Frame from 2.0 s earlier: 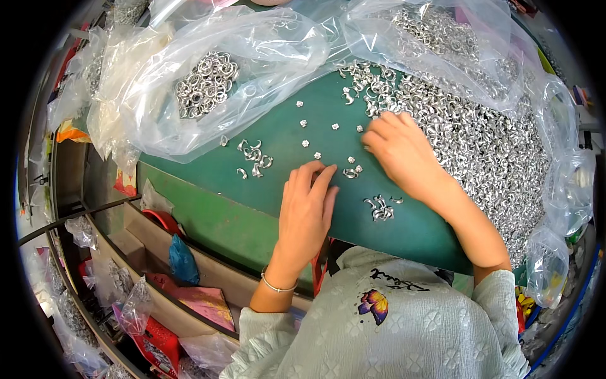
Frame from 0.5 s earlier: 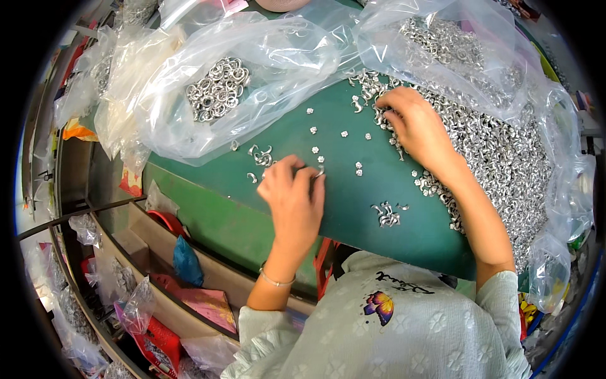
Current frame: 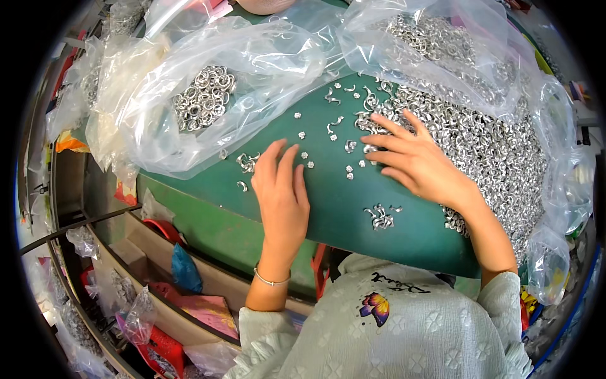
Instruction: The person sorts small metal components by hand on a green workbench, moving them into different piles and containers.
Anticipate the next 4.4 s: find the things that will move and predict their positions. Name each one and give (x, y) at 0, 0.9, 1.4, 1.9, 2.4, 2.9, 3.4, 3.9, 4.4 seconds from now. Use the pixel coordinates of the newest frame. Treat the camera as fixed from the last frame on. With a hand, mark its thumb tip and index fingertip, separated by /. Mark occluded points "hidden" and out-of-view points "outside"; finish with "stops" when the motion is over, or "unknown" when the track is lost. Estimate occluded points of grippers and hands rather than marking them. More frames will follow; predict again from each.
curved silver metal piece: (350, 146) (350, 146) (352, 184) (361, 194) hidden hidden hidden hidden hidden
left hand: (295, 168)/(295, 147) (320, 152)/(321, 146) (340, 197)/(344, 191) (352, 207)/(356, 199) (326, 195)/(326, 189) (313, 163)/(311, 158) (339, 180)/(352, 159) (342, 159)/(346, 132) (357, 187)/(374, 150)
right hand: (387, 164)/(375, 147) (340, 106)/(336, 99) (329, 127)/(329, 120) (318, 126)/(324, 120) (541, 289)/(546, 282) (535, 263)/(538, 261) (548, 303)/(552, 300) (376, 140)/(379, 105) (440, 132)/(433, 117)

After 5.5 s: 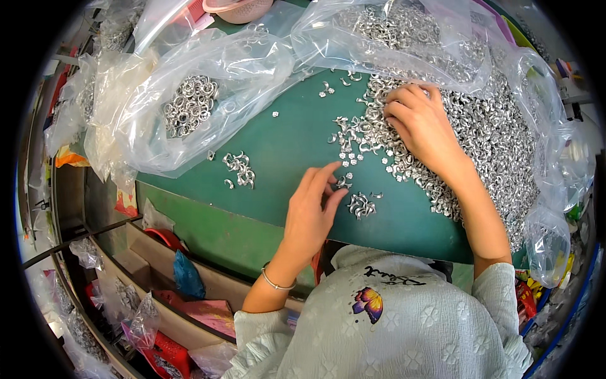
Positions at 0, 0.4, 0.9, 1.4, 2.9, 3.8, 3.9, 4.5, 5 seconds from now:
curved silver metal piece: (342, 182) (337, 183) (311, 177) (331, 195) hidden hidden hidden hidden hidden
curved silver metal piece: hidden hidden hidden hidden (320, 153) (300, 195) (301, 190) (302, 186) (296, 172)
left hand: (338, 190)/(339, 165) (332, 189)/(332, 178) (310, 182)/(307, 177) (323, 196)/(327, 180) (318, 158)/(317, 147) (302, 199)/(299, 189) (301, 193)/(297, 183) (301, 191)/(300, 182) (295, 178)/(295, 169)
right hand: (389, 120)/(385, 112) (366, 174)/(358, 164) (362, 178)/(357, 165) (365, 182)/(357, 167) (356, 136)/(356, 131) (311, 143)/(311, 138) (335, 134)/(332, 127) (347, 185)/(344, 175) (365, 166)/(361, 157)

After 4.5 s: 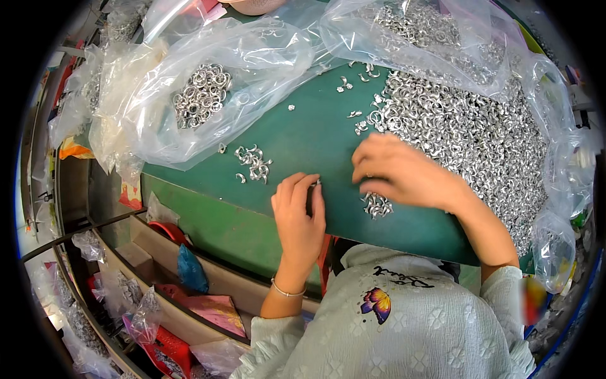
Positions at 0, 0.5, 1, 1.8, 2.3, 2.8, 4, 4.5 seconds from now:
small silver metal clasp piece: hidden hidden hidden (427, 167) (437, 196) (459, 206) (457, 210) (536, 163)
curved silver metal piece: (317, 182) (311, 167) (322, 155) hidden hidden hidden hidden hidden
left hand: (316, 188)/(315, 178) (310, 173)/(310, 164) (321, 160)/(320, 149) (385, 168)/(392, 144) (423, 199)/(429, 191) (450, 212)/(457, 212) (448, 218)/(454, 195) (335, 195)/(337, 187)
right hand: (364, 183)/(361, 173) (382, 164)/(379, 155) (360, 112)/(360, 106) (424, 175)/(421, 160) (441, 204)/(442, 187) (457, 219)/(460, 207) (458, 226)/(457, 220) (540, 162)/(538, 156)

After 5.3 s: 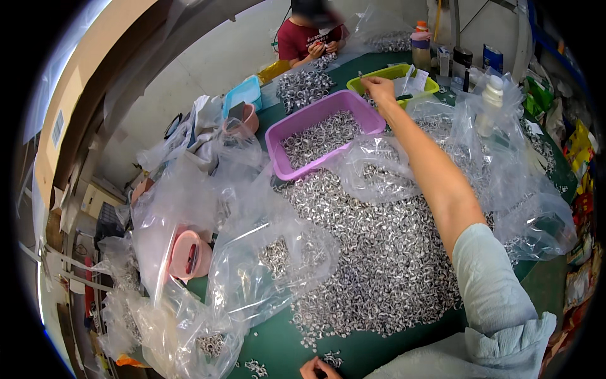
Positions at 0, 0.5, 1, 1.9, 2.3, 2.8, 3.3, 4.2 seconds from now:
right hand: (358, 80)/(358, 81) (356, 78)/(356, 79) (356, 82)/(356, 84) (354, 85)/(354, 86) (354, 85)/(354, 86) (357, 83)/(357, 83) (355, 80)/(355, 80) (324, 128)/(322, 125)

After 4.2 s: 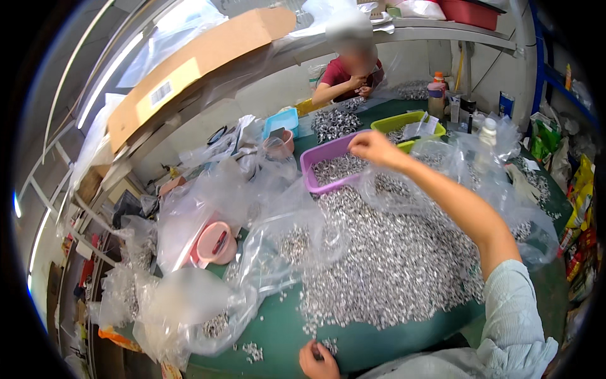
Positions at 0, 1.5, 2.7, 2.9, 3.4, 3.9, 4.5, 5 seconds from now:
left hand: (318, 346)/(314, 342) (318, 350)/(313, 345) (344, 349)/(338, 333) (318, 333)/(316, 321) (318, 319)/(316, 314) (291, 332)/(286, 328) (294, 336)/(290, 331) (298, 336)/(290, 324)
right hand: (351, 155)/(350, 153) (360, 336)/(350, 321) (375, 308)/(370, 300) (341, 316)/(336, 309) (337, 316)/(337, 311) (310, 322)/(313, 319) (334, 320)/(328, 312) (304, 323)/(300, 317)

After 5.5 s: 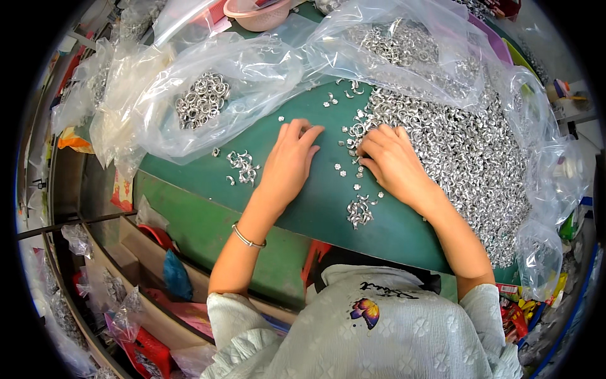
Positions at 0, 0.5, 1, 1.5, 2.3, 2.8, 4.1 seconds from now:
left hand: (313, 148)/(320, 128) (306, 145)/(309, 117) (312, 137)/(314, 110) (315, 113)/(318, 91) (362, 162)/(374, 136) (370, 168)/(390, 154) (305, 212)/(301, 198)
right hand: (361, 163)/(361, 156) (354, 152)/(355, 140) (339, 122)/(336, 98) (343, 108)/(344, 83) (368, 152)/(364, 126) (455, 198)/(448, 166) (506, 35)/(510, 36)

